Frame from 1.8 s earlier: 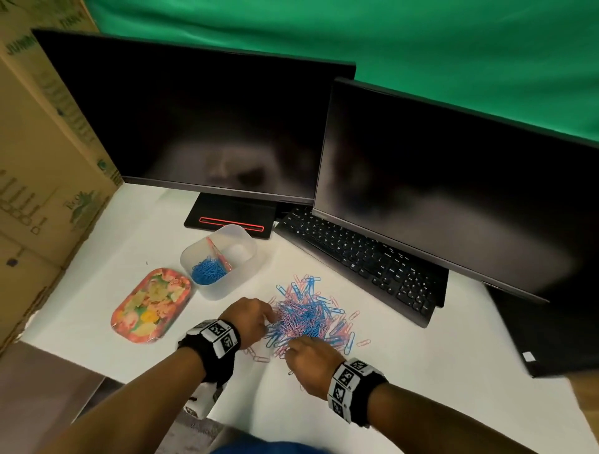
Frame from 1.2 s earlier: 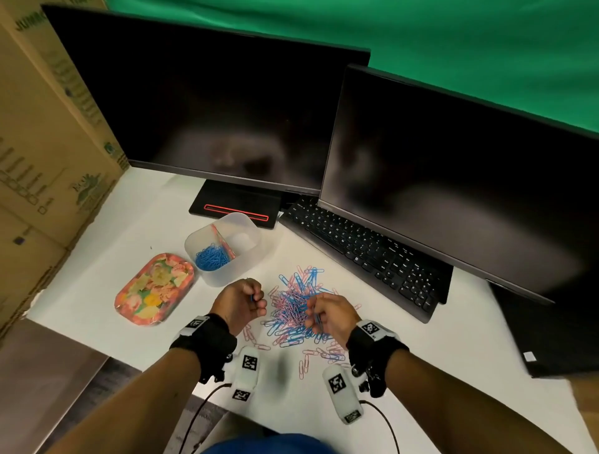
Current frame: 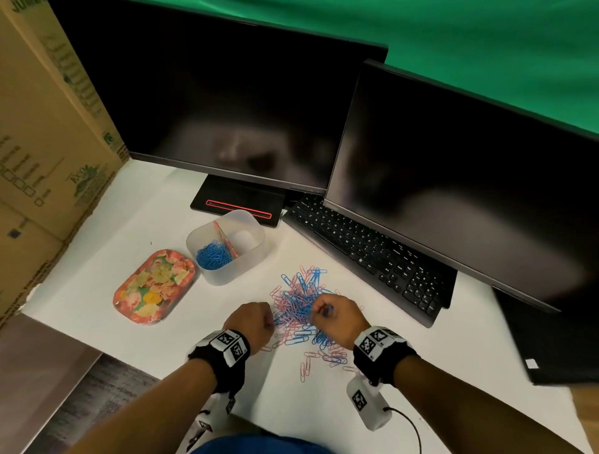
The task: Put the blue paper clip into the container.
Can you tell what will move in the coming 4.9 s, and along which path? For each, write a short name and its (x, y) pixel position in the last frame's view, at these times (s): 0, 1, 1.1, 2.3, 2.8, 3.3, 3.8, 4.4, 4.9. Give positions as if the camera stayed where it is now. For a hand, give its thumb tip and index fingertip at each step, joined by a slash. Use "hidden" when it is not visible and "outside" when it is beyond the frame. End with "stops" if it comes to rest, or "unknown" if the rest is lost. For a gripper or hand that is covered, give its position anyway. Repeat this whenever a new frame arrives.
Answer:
bunch of blue paper clips: (327, 311) (300, 298) (303, 298) hidden (306, 290) (309, 291) (311, 295) (272, 262) hidden
bunch of blue paper clips: hidden (276, 294) (277, 293) hidden (249, 290) hidden hidden (237, 271) hidden
left hand: (271, 322)/(271, 323) (288, 300)/(295, 296) (286, 301)/(293, 300) (274, 322)/(269, 323) (266, 314)/(259, 312) (255, 308)/(261, 315) (273, 327)/(259, 316) (242, 281)/(236, 283) (203, 251)/(197, 246)
right hand: (312, 318)/(313, 316) (303, 299)/(301, 300) (304, 301)/(302, 300) (318, 338)/(318, 337) (291, 302)/(299, 303) (294, 302)/(300, 302) (298, 304)/(302, 305) (261, 274)/(265, 273) (206, 239)/(209, 237)

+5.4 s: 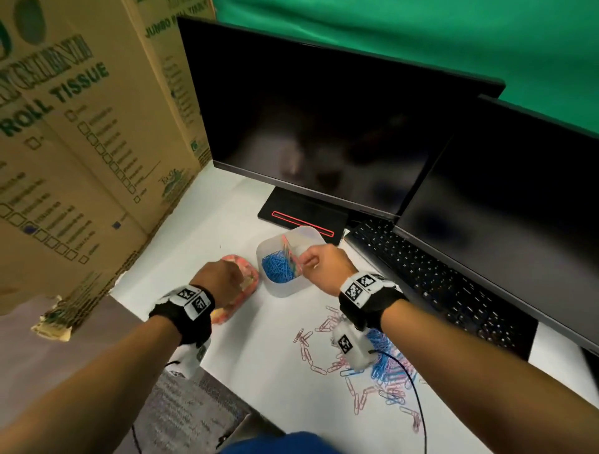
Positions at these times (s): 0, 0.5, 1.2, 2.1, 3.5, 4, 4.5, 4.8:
bunch of blue paper clips: hidden hidden hidden hidden (419, 339) (410, 365) (404, 366) (424, 364)
left hand: (239, 287)/(242, 286) (236, 286)/(231, 284) (327, 291)/(331, 289) (357, 336)/(366, 325) (371, 314)/(372, 327) (375, 321)/(375, 327) (369, 327)/(384, 314) (373, 335)/(374, 335)
right hand: (308, 266)/(298, 268) (300, 289)/(295, 284) (391, 326)/(383, 323) (386, 359)/(391, 361) (419, 346)/(411, 328) (401, 368)/(398, 362) (399, 366)/(399, 371) (410, 360)/(409, 366)

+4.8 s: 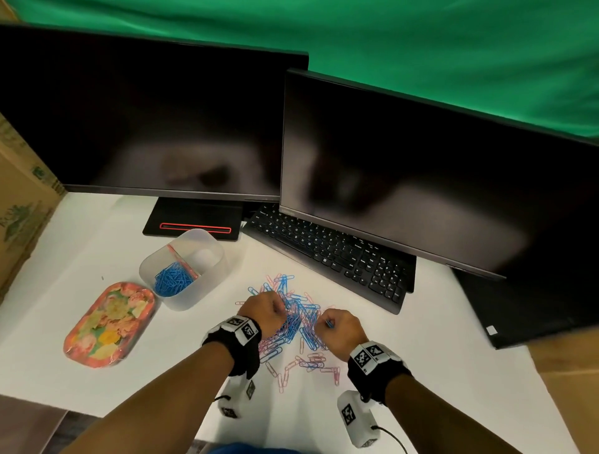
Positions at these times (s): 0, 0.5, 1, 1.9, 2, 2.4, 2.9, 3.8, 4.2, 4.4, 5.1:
bunch of blue paper clips: (329, 323) (330, 314) (217, 271) hidden hidden hidden hidden hidden hidden hidden hidden
bunch of blue paper clips: (269, 308) (269, 303) (185, 275) hidden hidden hidden hidden hidden hidden hidden hidden
left hand: (283, 314)/(282, 313) (285, 309)/(284, 312) (177, 279)/(185, 281) (162, 271)/(166, 258) (167, 270)/(170, 256) (239, 296)/(245, 293) (248, 297)/(253, 291) (239, 298)/(247, 291) (237, 301)/(246, 294) (241, 297)/(249, 291) (231, 295)/(241, 288)
right hand: (318, 324)/(317, 329) (317, 314)/(316, 319) (215, 276)/(215, 282) (218, 258)/(206, 256) (248, 264)/(237, 261) (306, 300)/(295, 300) (308, 286)/(303, 291) (292, 288)/(295, 286) (289, 289)/(295, 283) (293, 289)/(295, 284) (287, 283)/(285, 272)

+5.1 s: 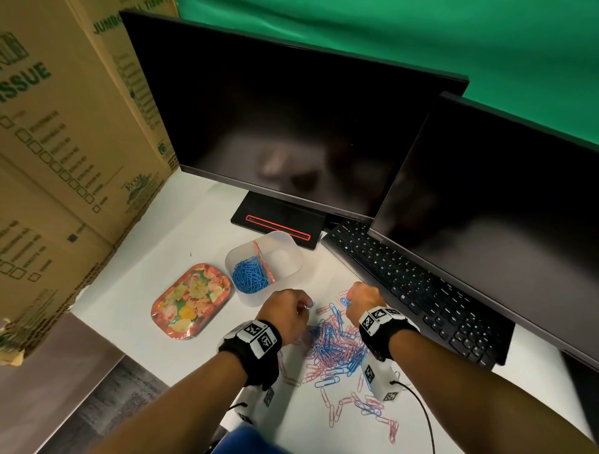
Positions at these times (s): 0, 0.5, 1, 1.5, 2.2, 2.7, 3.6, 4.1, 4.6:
bunch of blue paper clips: (345, 301) (352, 301) (250, 261) hidden hidden hidden hidden hidden hidden
bunch of blue paper clips: hidden hidden hidden hidden hidden (363, 312) hidden hidden (387, 364)
left hand: (302, 308)/(312, 303) (285, 283)/(291, 281) (235, 265)/(242, 253) (312, 293)/(322, 291) (327, 309)/(326, 304) (321, 298)/(337, 296) (333, 352)/(336, 357) (330, 330)/(343, 332) (328, 344)/(337, 343)
right hand: (357, 309)/(355, 296) (358, 308)/(363, 308) (253, 262)/(253, 260) (368, 298)/(354, 303) (346, 320)/(348, 322) (368, 316)/(366, 297) (355, 362)/(349, 361) (373, 343)/(366, 331) (377, 338)/(381, 351)

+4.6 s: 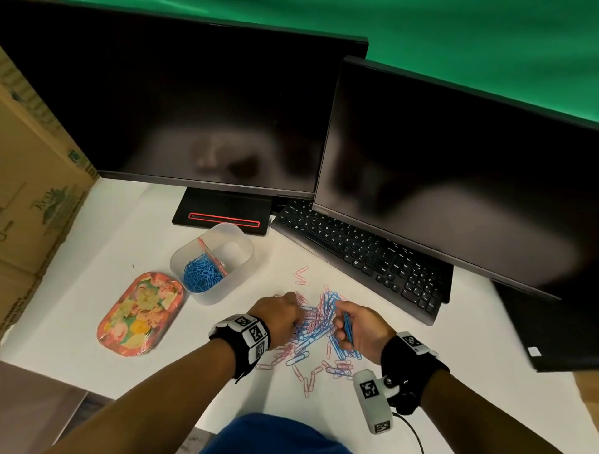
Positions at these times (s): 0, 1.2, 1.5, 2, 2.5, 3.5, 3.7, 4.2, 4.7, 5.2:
bunch of blue paper clips: (347, 327) (325, 301) (316, 288) (322, 291) (273, 267) hidden hidden hidden hidden hidden
bunch of blue paper clips: hidden (277, 287) (285, 286) (299, 284) (237, 283) hidden hidden hidden hidden hidden
left hand: (292, 323)/(301, 320) (273, 290)/(277, 293) (297, 288)/(301, 294) (308, 290)/(305, 292) (240, 259)/(249, 273) (264, 316)/(273, 316) (286, 331)/(291, 332) (278, 328)/(284, 330) (270, 330)/(287, 320) (284, 306)/(277, 320)
right hand: (335, 305)/(340, 316) (328, 303)/(328, 302) (318, 291)/(320, 291) (322, 289)/(330, 294) (274, 267)/(276, 269) (299, 301)/(294, 305) (310, 334)/(304, 337) (319, 340)/(313, 341) (313, 342)/(307, 328) (318, 339)/(312, 339)

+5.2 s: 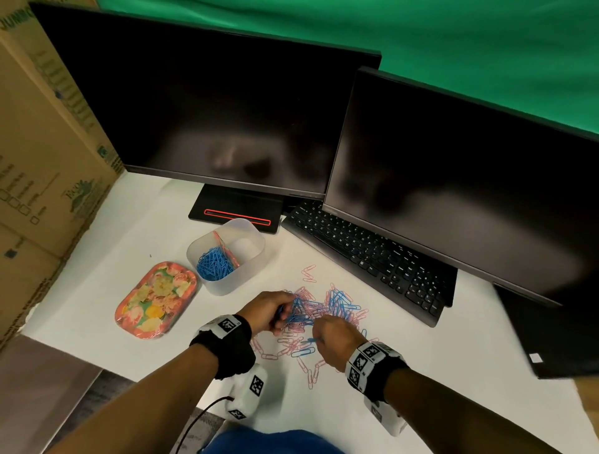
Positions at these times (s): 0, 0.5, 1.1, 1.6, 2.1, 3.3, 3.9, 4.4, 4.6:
bunch of blue paper clips: hidden hidden (341, 327) (327, 310) (234, 250) hidden hidden hidden hidden
bunch of blue paper clips: (278, 315) hidden hidden (281, 307) (207, 261) hidden hidden hidden hidden
bunch of blue paper clips: hidden hidden hidden hidden hidden hidden (311, 312) (317, 302) (328, 306)
left hand: (292, 298)/(286, 311) (301, 348)/(301, 350) (302, 336)/(305, 334) (294, 315)/(298, 313) (210, 247)/(216, 244) (271, 299)/(275, 301) (267, 300)/(275, 300) (268, 293)/(272, 303) (279, 305)/(281, 309)
right hand: (323, 333)/(317, 334) (339, 323)/(327, 321) (335, 317)/(328, 315) (319, 300)/(314, 298) (229, 240)/(227, 242) (306, 318)/(303, 320) (308, 305)/(307, 300) (317, 296)/(315, 293) (326, 301)/(319, 290)

